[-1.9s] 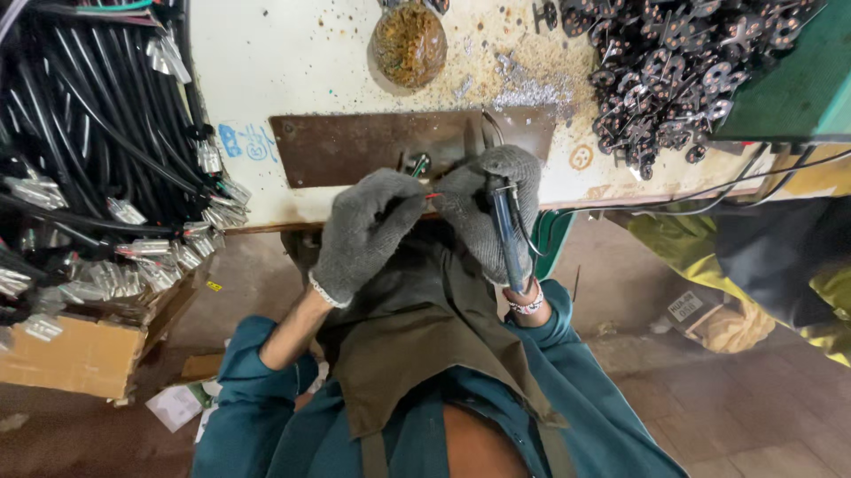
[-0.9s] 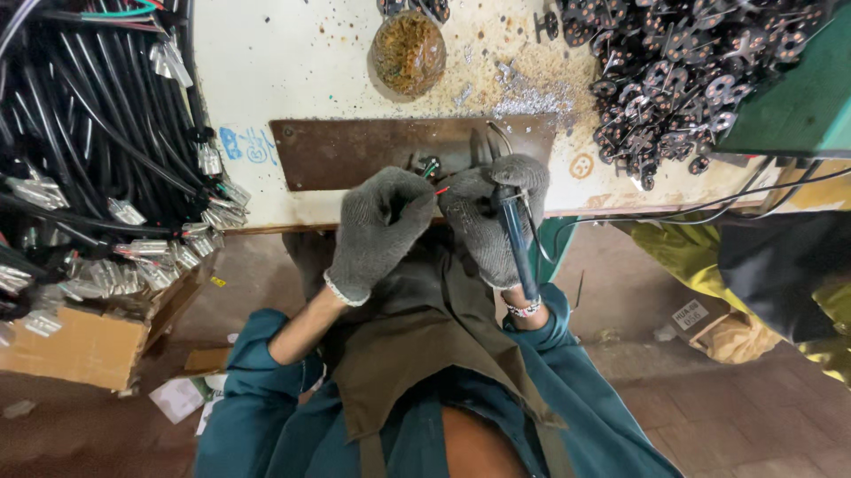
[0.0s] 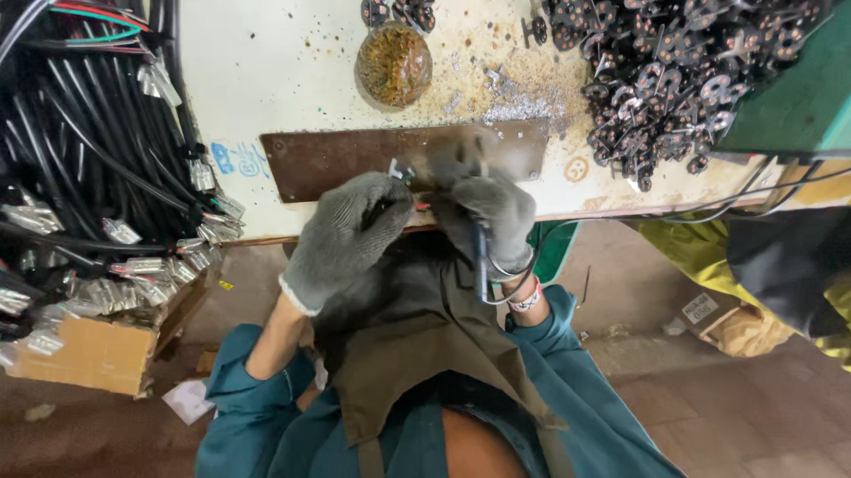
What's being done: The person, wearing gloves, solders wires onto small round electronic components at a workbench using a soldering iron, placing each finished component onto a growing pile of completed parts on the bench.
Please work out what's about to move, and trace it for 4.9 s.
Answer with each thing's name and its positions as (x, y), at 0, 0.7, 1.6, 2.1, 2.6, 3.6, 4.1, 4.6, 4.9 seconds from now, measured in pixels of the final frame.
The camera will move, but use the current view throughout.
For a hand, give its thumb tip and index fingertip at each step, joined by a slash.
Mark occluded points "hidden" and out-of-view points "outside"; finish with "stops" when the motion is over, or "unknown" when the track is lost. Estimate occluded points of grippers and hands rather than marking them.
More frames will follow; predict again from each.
blue-handled soldering iron: (480, 232) (498, 224) (495, 214) (480, 241) (483, 232) (490, 232) (487, 233) (539, 207) (563, 97)
black cable with colored wires and round end piece: (415, 204) (456, 193) (306, 221) (310, 220) (310, 215) (316, 220) stops
left hand: (409, 210)/(405, 198) (444, 200)/(444, 189) (420, 179)/(418, 165) (427, 171)/(420, 164) (428, 173)/(417, 171) stops
right hand: (431, 204)/(466, 192) (454, 213)/(484, 191) (452, 191)/(482, 168) (454, 222)/(460, 210) (459, 203)/(462, 197) (456, 207)/(461, 201) (450, 209)/(463, 200) (479, 160)/(509, 141) (544, 36)/(576, 25)

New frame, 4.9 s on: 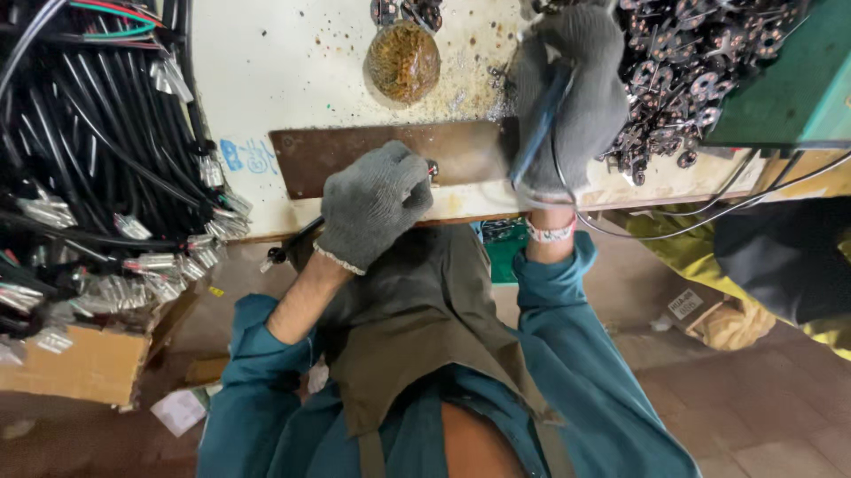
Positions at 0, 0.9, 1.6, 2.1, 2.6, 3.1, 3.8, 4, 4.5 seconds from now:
blue-handled soldering iron: (552, 106) (480, 229) (478, 204) (541, 221) (504, 219) (506, 208) (514, 190) (513, 195) (508, 248)
black cable with colored wires and round end piece: (312, 227) (314, 226) (291, 228) (291, 235) (309, 233) (380, 217) hidden hidden hidden
small round black component: hidden (467, 168) (459, 161) (453, 155) stops
left hand: (425, 180)/(415, 181) (428, 181)/(423, 176) (399, 166)/(390, 173) (397, 176)/(390, 182) (424, 199)/(415, 200) (367, 221)/(371, 196) (60, 112)/outside (36, 160)/outside (378, 186)/(380, 166)
right hand: (533, 48)/(563, 37) (474, 206)/(469, 187) (467, 178)/(458, 156) (517, 194)/(533, 169) (472, 172)/(476, 168) (451, 171)/(501, 156) (471, 166)/(507, 153) (474, 166)/(507, 154) (474, 204)/(480, 199)

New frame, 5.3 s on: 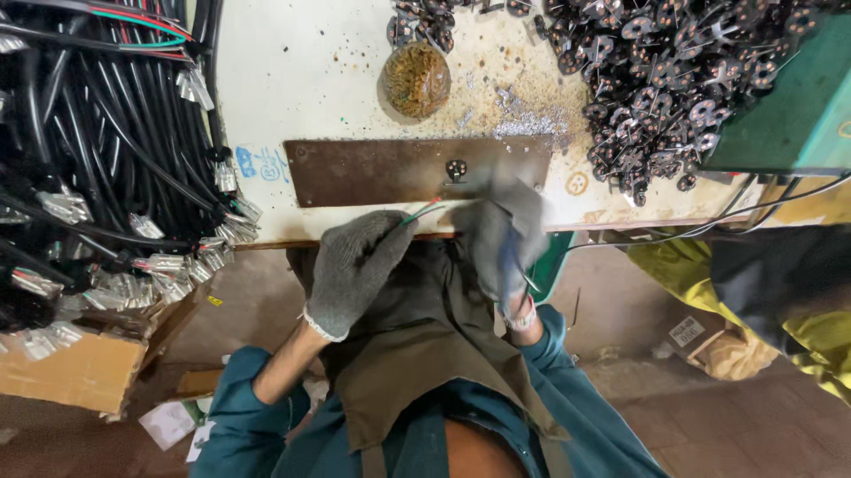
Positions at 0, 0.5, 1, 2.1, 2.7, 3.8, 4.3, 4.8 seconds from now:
blue-handled soldering iron: (509, 246) (502, 248) (512, 264) (510, 247) (516, 234) (491, 257) (484, 259) (484, 256)
black cable with red and green wires: (410, 219) (419, 226) (430, 229) (436, 240) (410, 160) (308, 253) stops
left hand: (404, 235)/(404, 231) (414, 239)/(413, 222) (420, 251)/(415, 231) (427, 240)/(428, 236) (414, 164)/(406, 171) (415, 201)/(414, 190) (425, 202)/(419, 189) (428, 207)/(425, 186)
right hand: (477, 204)/(481, 197) (440, 237)/(445, 226) (452, 228)/(474, 236) (450, 236)/(492, 211) (479, 192)/(522, 184) (469, 245)/(474, 229) (455, 245)/(461, 229) (457, 247)/(464, 227)

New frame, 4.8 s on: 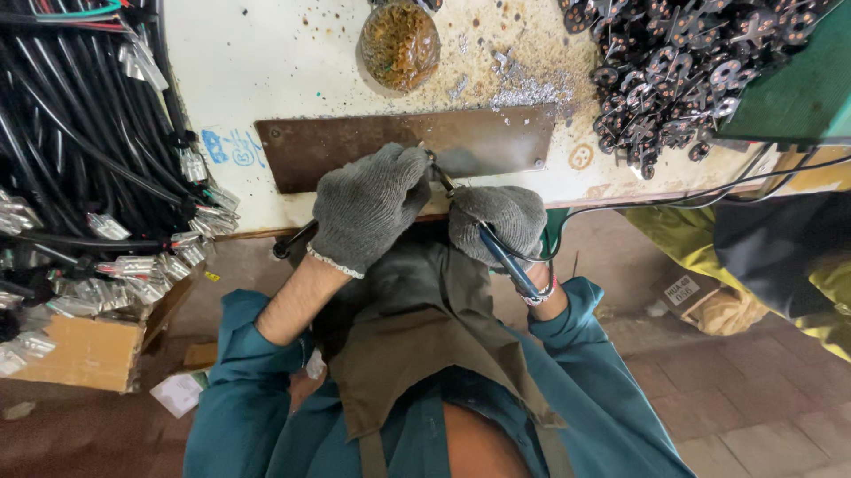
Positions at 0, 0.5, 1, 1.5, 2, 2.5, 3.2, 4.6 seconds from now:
blue-handled soldering iron: (484, 232) (489, 229) (478, 231) (478, 231) (518, 209) (477, 184) (499, 223) (493, 211)
black cable with red and green wires: (303, 234) (303, 233) (303, 230) (303, 231) (284, 232) (301, 231) (425, 196) (423, 179)
small round black component: (428, 157) (428, 157) (423, 162) (419, 167) (414, 172) (420, 171) (427, 171) (399, 168)
left hand: (424, 184)/(421, 161) (424, 181)/(420, 158) (424, 180)/(422, 157) (424, 186)/(422, 155) (405, 179)/(399, 173) (431, 194)/(415, 170) (425, 166)/(408, 164) (421, 187)/(419, 187)
right hand: (456, 223)/(463, 203) (456, 217)/(459, 195) (452, 200)/(457, 197) (444, 207)/(456, 196) (492, 190)/(498, 171) (434, 169)/(466, 148) (444, 200)/(484, 186) (434, 184)/(447, 185)

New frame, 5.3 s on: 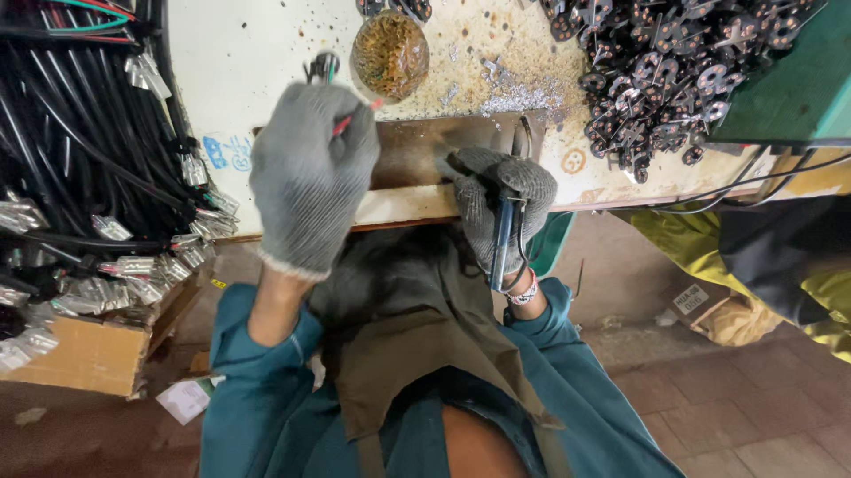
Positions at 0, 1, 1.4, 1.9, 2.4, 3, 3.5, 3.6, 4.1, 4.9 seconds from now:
blue-handled soldering iron: (508, 212) (467, 217) (469, 211) (488, 225) (466, 250) (465, 243) (467, 247) (468, 246) (466, 246) (530, 206)
black cable with red and green wires: (342, 126) (289, 243) (297, 243) stops
small round black component: (324, 65) (415, 168) (418, 166) stops
left hand: (360, 110)/(350, 112) (402, 186)/(400, 171) (406, 193)/(405, 171) (409, 176)/(405, 168) (411, 183)/(406, 170) (416, 182)/(413, 164) (417, 189)/(412, 171) (419, 186)/(411, 172) (420, 190)/(410, 175) (414, 181)/(410, 175)
right hand: (459, 175)/(474, 178) (432, 185)/(448, 178) (422, 192)/(447, 173) (446, 199)/(469, 182) (440, 236)/(443, 220) (444, 222)/(439, 209) (442, 225)/(443, 217) (444, 228)/(445, 215) (436, 228)/(439, 213) (497, 169)/(513, 155)

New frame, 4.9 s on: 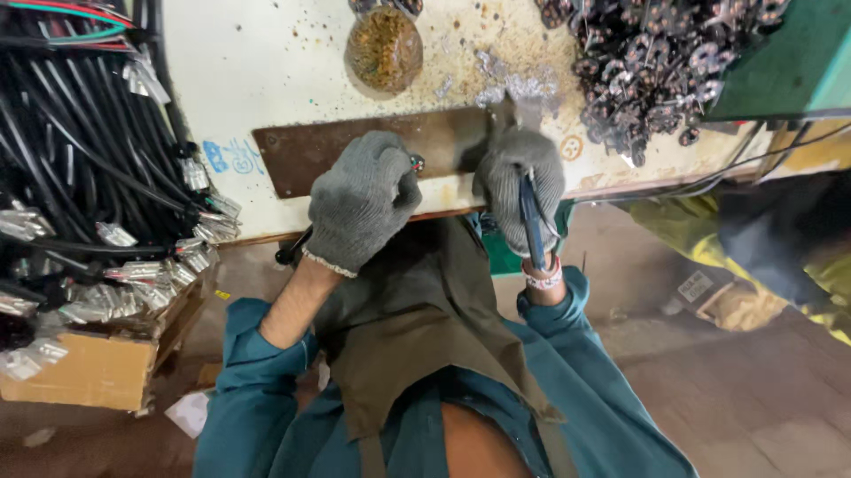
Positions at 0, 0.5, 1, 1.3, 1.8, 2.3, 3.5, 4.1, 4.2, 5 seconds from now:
blue-handled soldering iron: (525, 197) (471, 176) (586, 130) (495, 221) (481, 211) (487, 168) (466, 192) (512, 211) (512, 186) (484, 259)
black cable with red and green wires: (300, 242) (300, 242) (301, 242) (302, 241) (281, 247) (282, 246) (382, 187) hidden hidden hidden
small round black component: (416, 163) (417, 161) (417, 159) (419, 161) (388, 162) (390, 160) (411, 169) hidden hidden hidden
small round black component: hidden hidden hidden (480, 141) (528, 95) stops
left hand: (409, 178)/(405, 172) (414, 186)/(403, 177) (411, 166)/(409, 160) (410, 168)/(406, 165) (376, 172)/(375, 171) (380, 169)/(374, 168) (381, 202)/(358, 175) (489, 173)/(497, 130) (365, 188)/(376, 152) (411, 208)/(426, 196)
right hand: (491, 162)/(505, 147) (427, 154)/(460, 134) (573, 71)/(592, 63) (467, 194)/(475, 184) (452, 174)/(471, 163) (435, 158)/(463, 133) (421, 173)/(455, 153) (477, 147)/(514, 133) (473, 149)/(510, 148) (460, 224)/(464, 202)

